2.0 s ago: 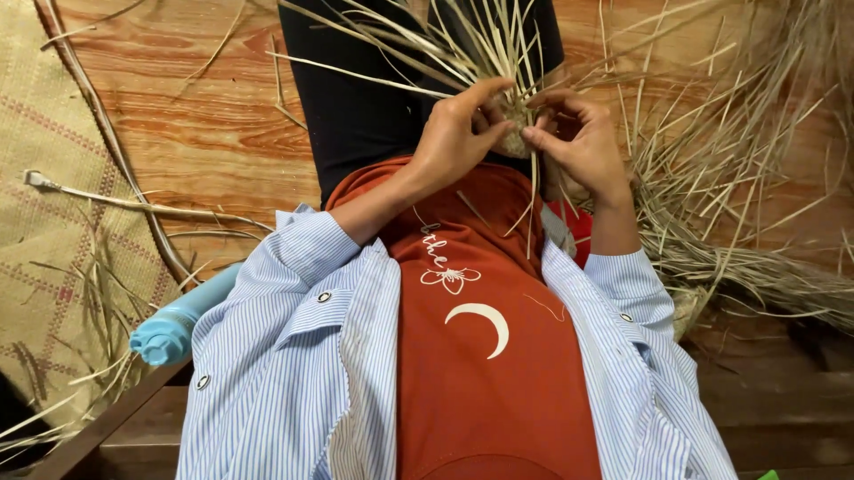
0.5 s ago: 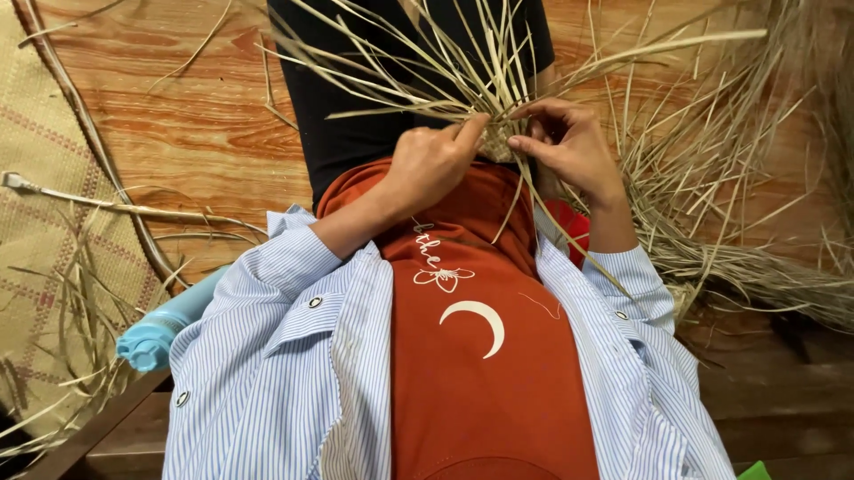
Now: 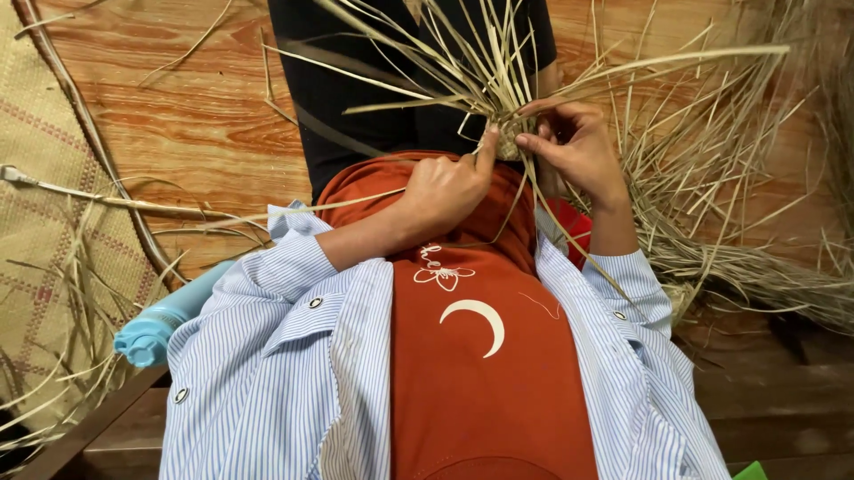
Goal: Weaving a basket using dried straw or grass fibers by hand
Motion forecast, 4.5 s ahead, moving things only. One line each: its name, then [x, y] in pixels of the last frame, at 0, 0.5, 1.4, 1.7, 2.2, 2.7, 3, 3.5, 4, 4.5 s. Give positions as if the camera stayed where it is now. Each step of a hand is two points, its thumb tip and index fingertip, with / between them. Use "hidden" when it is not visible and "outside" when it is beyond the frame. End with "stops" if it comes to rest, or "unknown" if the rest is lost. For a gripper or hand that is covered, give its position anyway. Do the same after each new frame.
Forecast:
left hand: [475, 166]/[491, 129] [483, 179]/[508, 139] [508, 145]/[510, 114] [501, 135]/[503, 123] [497, 132]/[508, 132] [498, 135]/[506, 135] [498, 138]/[504, 138] [504, 136]/[516, 123] [496, 147]/[508, 144] [508, 156]/[504, 156]
right hand: [519, 139]/[523, 112] [520, 130]/[523, 112] [504, 146]/[514, 120] [503, 147]/[516, 113] [514, 133]/[514, 127] [518, 129]/[515, 120] [519, 128]/[518, 123] [520, 129]/[518, 126] [522, 134]/[520, 132] [513, 137]/[516, 139]

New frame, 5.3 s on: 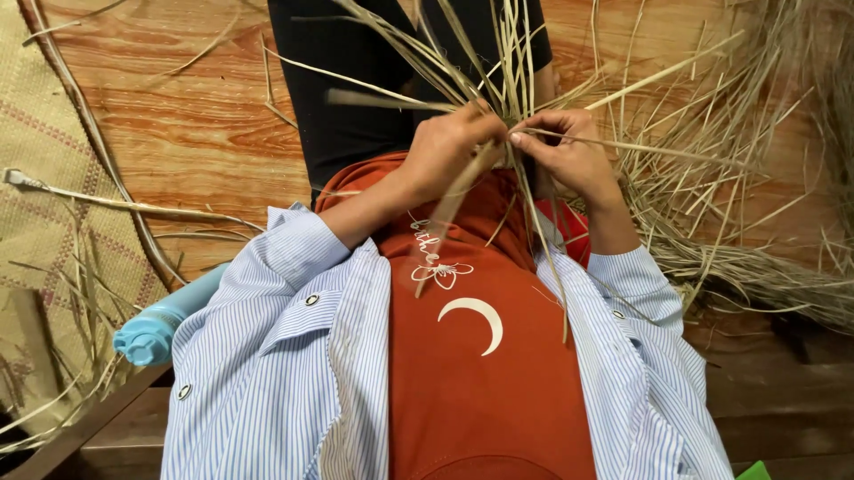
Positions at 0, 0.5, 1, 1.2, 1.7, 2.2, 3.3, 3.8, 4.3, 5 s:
left hand: [499, 150]/[501, 141] [500, 130]/[495, 129] [499, 133]/[491, 136] [497, 140]/[489, 144] [511, 136]/[512, 134] [487, 140]/[501, 131] [486, 120]/[495, 115] [511, 119]/[507, 121] [528, 123]/[536, 120] [508, 107]/[505, 102]
right hand: [513, 142]/[513, 134] [512, 138]/[508, 133] [510, 145]/[516, 111] [523, 129]/[524, 121] [620, 142]/[625, 131] [522, 140]/[522, 126] [517, 141]/[518, 126] [515, 140]/[517, 125] [517, 139]/[518, 130] [520, 129]/[525, 120]

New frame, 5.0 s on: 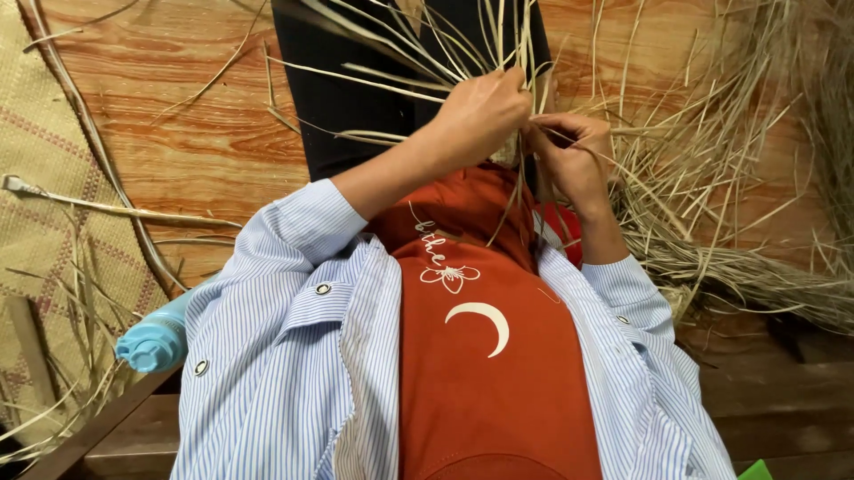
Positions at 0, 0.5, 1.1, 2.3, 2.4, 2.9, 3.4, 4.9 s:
left hand: [510, 107]/[508, 102] [502, 149]/[509, 145] [428, 107]/[420, 148] [506, 131]/[502, 131] [512, 129]/[507, 126] [507, 156]/[512, 157] [493, 104]/[496, 104] [497, 122]/[500, 119]
right hand: [523, 129]/[527, 119] [510, 130]/[513, 117] [525, 134]/[534, 117] [618, 189]/[631, 169] [542, 157]/[537, 124] [517, 140]/[515, 131] [509, 153]/[500, 143] [508, 142]/[507, 124]

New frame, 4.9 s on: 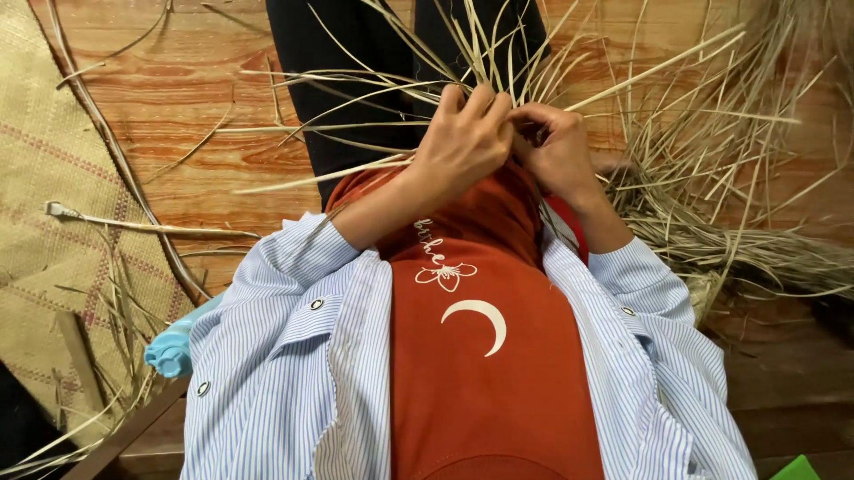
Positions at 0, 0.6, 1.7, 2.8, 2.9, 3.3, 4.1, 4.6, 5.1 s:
small woven straw basket with loose strands: [508, 133] [501, 138] [494, 136] [496, 130] [499, 131] [493, 140] [495, 128] [489, 135] [500, 147]
left hand: [489, 119]/[492, 115] [487, 150]/[486, 148] [485, 113]/[483, 102] [488, 168]/[478, 148] [483, 157]/[479, 150] [475, 91]/[474, 88] [497, 153]/[496, 151] [464, 135]/[463, 139] [519, 121]/[531, 111]

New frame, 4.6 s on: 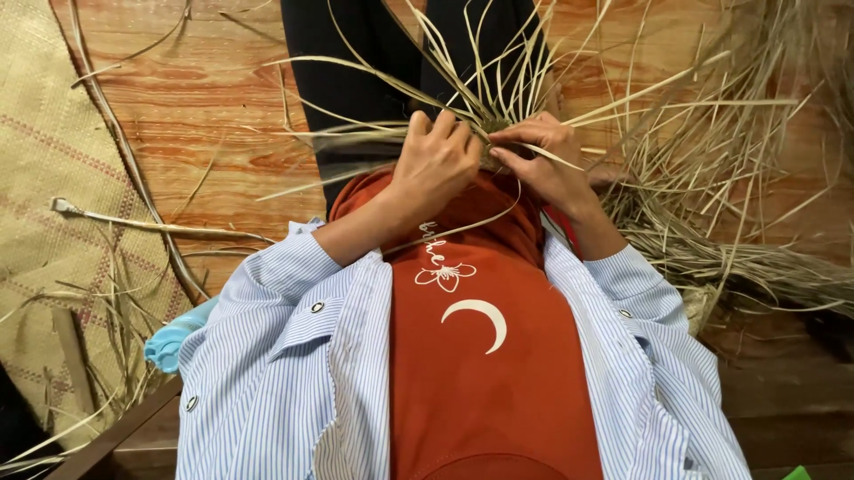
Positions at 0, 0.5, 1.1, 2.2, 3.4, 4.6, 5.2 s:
left hand: [466, 142]/[465, 146] [520, 129]/[532, 119] [484, 133]/[481, 130] [486, 257]/[515, 263] [476, 141]/[480, 138] [494, 131]/[476, 124] [501, 161]/[505, 157]
right hand: [495, 154]/[493, 139] [502, 151]/[506, 138] [502, 144]/[502, 133] [498, 143]/[511, 137] [474, 161]/[547, 86] [513, 143]/[508, 144] [503, 141]/[503, 135]

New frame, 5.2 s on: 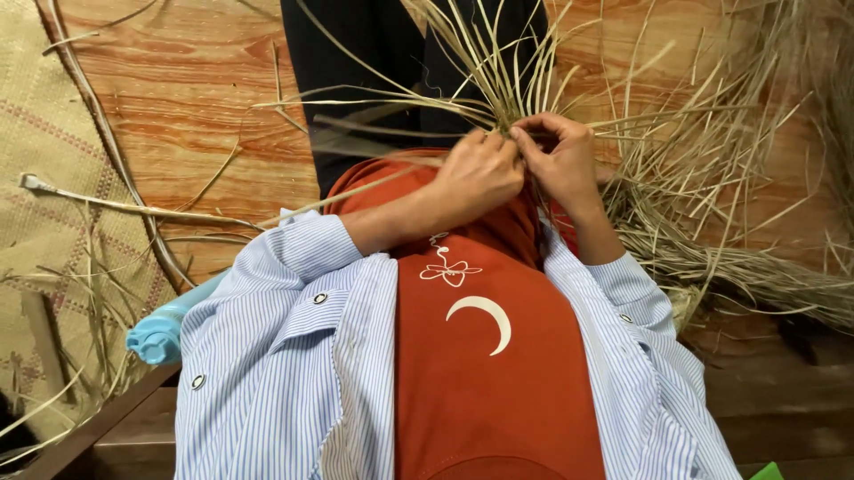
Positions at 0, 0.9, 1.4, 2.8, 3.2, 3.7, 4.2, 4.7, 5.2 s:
left hand: [509, 154]/[514, 150] [555, 140]/[579, 142] [511, 129]/[506, 115] [471, 91]/[475, 95] [502, 164]/[494, 163] [500, 151]/[504, 132] [498, 141]/[501, 138] [503, 139]/[513, 141] [499, 135]/[513, 123]

